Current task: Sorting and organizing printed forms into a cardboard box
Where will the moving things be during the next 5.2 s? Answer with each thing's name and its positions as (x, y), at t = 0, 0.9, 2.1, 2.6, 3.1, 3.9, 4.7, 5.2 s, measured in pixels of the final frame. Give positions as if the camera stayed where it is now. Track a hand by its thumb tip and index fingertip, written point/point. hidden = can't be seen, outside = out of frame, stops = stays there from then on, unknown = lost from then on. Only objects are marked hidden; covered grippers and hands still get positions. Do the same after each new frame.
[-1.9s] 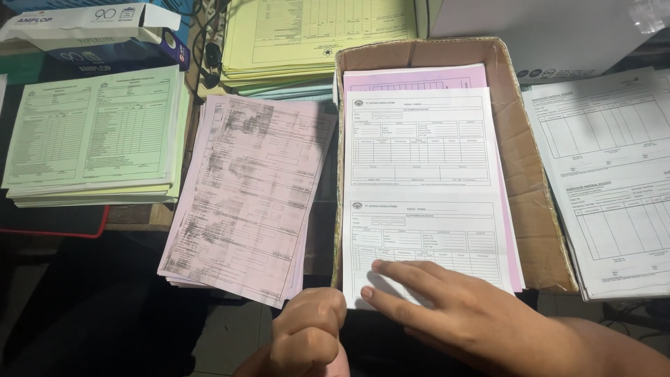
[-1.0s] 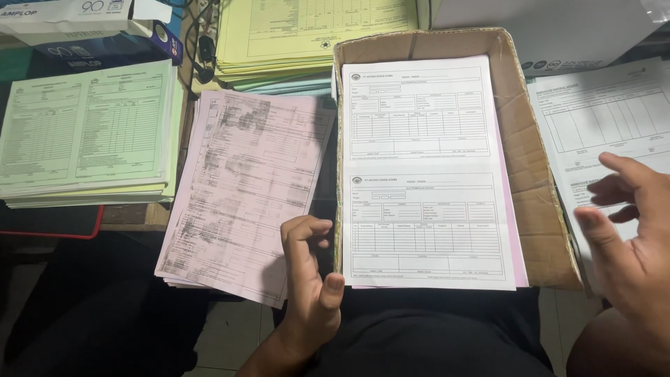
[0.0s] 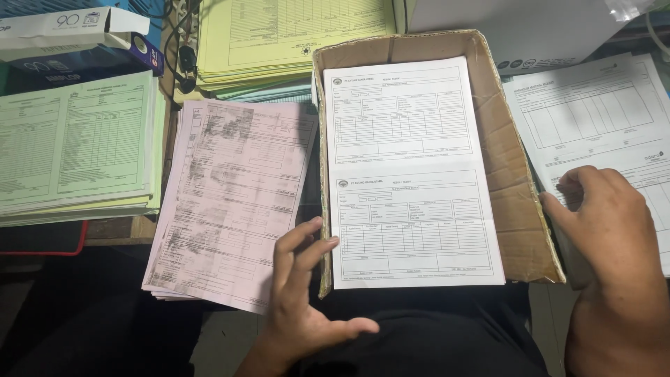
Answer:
smudged pink form: (236, 202) (232, 202) (316, 226) (379, 214) (402, 201) (357, 257) stops
white Adaro material request form: (599, 159) (603, 162) (592, 174) (567, 163) (550, 155) (438, 199) (426, 151) (408, 177)
left hand: (374, 325)/(332, 241) (295, 239)/(286, 220) (337, 248)/(342, 242) (457, 250)/(483, 245) (396, 317)/(430, 277) (380, 271)/(400, 237) (351, 373)/(411, 305) (299, 337)/(330, 294)
right hand: (547, 198)/(565, 191) (566, 181)/(590, 174) (600, 216)/(597, 234) unknown

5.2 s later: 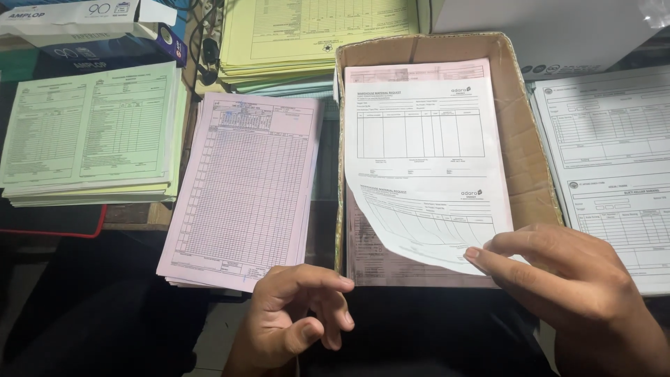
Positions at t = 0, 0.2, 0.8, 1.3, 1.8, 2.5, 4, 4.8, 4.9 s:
pink grid form: (244, 191) (244, 191) (244, 191) (244, 191) (252, 188) (249, 194) (433, 174) (415, 88) (415, 88)
white goods-issue form: (618, 173) (618, 173) (618, 173) (618, 173) (632, 165) (626, 168) (585, 175) (466, 206) (471, 209)
left hand: (319, 327)/(348, 287) (305, 303)/(326, 281) (310, 274)/(319, 254) (315, 246)/(313, 203) (312, 233)/(280, 202) (286, 231)/(286, 213) (517, 329)/(493, 216) (408, 226)/(437, 208) (402, 226)/(449, 214)
right hand: (491, 262)/(477, 254) (489, 258)/(473, 246) (476, 308)/(464, 236) (597, 179)/(588, 174) (573, 199)/(588, 198) (588, 190)/(604, 184) (611, 249)/(597, 227) (542, 336)/(510, 257) (567, 304)/(530, 249)

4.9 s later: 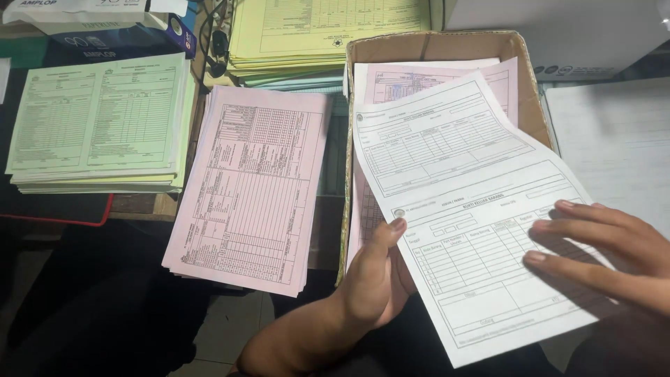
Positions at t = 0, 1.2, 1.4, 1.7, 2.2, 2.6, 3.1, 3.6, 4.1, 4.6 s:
white goods-issue form: (476, 207) (434, 170) stops
faintly printed white sheet: (623, 168) (623, 168) (623, 168) (623, 168) (623, 168) (663, 172) (660, 174) (645, 176) (660, 170) (644, 169)
left hand: (407, 222)/(454, 212) (408, 363)/(415, 346) (356, 301)/(352, 294) (346, 270)/(333, 242) (310, 225)/(301, 209) (315, 224)/(298, 201) (306, 223)/(300, 201) (304, 222)/(299, 204) (303, 223)/(297, 204) (305, 223)/(300, 213)
right hand: (570, 306)/(534, 249) (481, 316)/(475, 242) (475, 309)/(467, 248) (471, 304)/(463, 246) (575, 203)/(605, 184) (574, 207)/(592, 196) (572, 211)/(584, 192) (594, 199)/(601, 184) (590, 191)/(630, 188) (586, 187)/(593, 186)

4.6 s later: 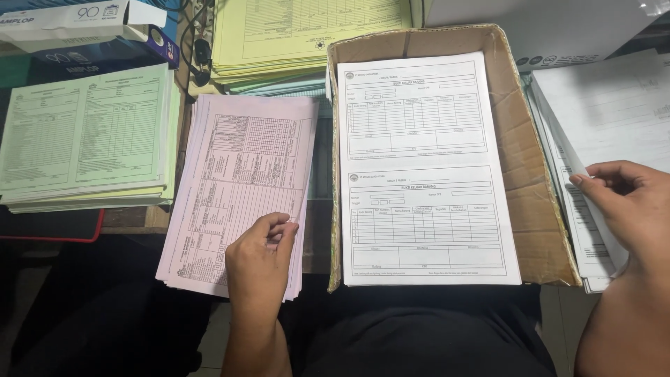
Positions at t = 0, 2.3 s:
pink landscape checklist form: (244, 193) (365, 157)
faintly printed white sheet: (616, 159) (516, 170)
left hand: (294, 227)/(288, 217) (443, 258)/(413, 185)
right hand: (575, 176)/(583, 174) (645, 182)/(630, 186)

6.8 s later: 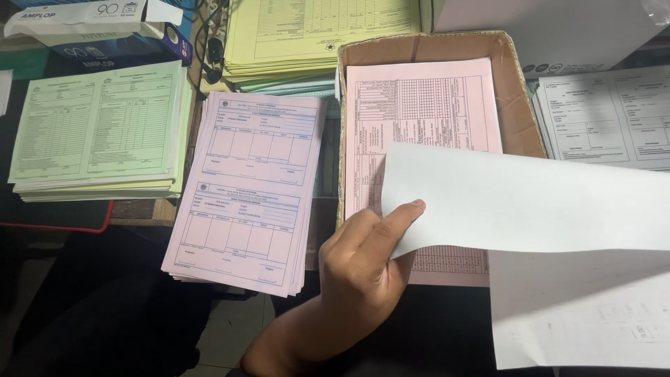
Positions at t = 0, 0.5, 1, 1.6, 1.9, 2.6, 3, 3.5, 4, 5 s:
open cardboard box: (448, 162) (448, 162) (448, 162) (448, 162) (435, 154) (444, 156) (447, 158) (447, 157) (445, 157) (441, 161)
faintly printed white sheet: (544, 236) (500, 198) (456, 157) (427, 169) stops
white four-panel form: (623, 141) (623, 141) (623, 141) (623, 141) (623, 141) (623, 141) (646, 159) (644, 160) (638, 164) (591, 189)
left hand: (415, 235)/(413, 202) (486, 335)/(430, 214) (436, 264)/(465, 254) (345, 297)/(320, 247) (374, 299)/(325, 201) (388, 304)/(338, 210) (349, 292)/(339, 210) (345, 299)/(340, 211) (318, 282)/(337, 206) (300, 233)/(292, 218)

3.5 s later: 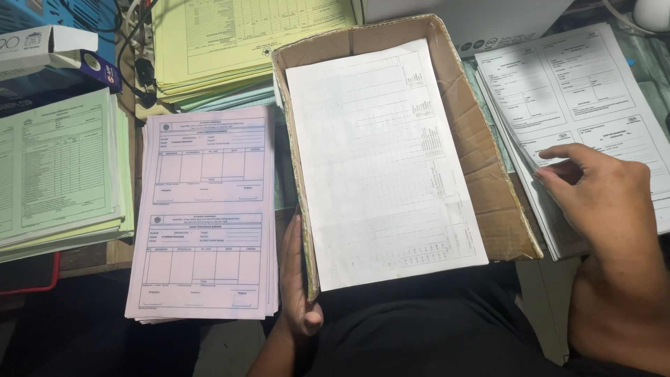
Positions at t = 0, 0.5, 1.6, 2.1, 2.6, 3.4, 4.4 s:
pink form with blue print: (206, 209) (206, 209) (208, 214) (209, 216) (202, 217) (318, 194) (373, 170)
white four-panel form: (576, 128) (570, 133) (540, 157) (540, 159) (540, 161) (546, 152) (506, 148)
left hand: (311, 319)/(297, 225) (277, 310)/(293, 221) (263, 253)/(251, 240) (252, 250)/(246, 236) (245, 241)/(226, 249) (377, 262)/(390, 241) (468, 301)/(434, 208)
right hand: (542, 172)/(548, 155) (532, 168)/(546, 160) (542, 152)/(549, 159) unknown

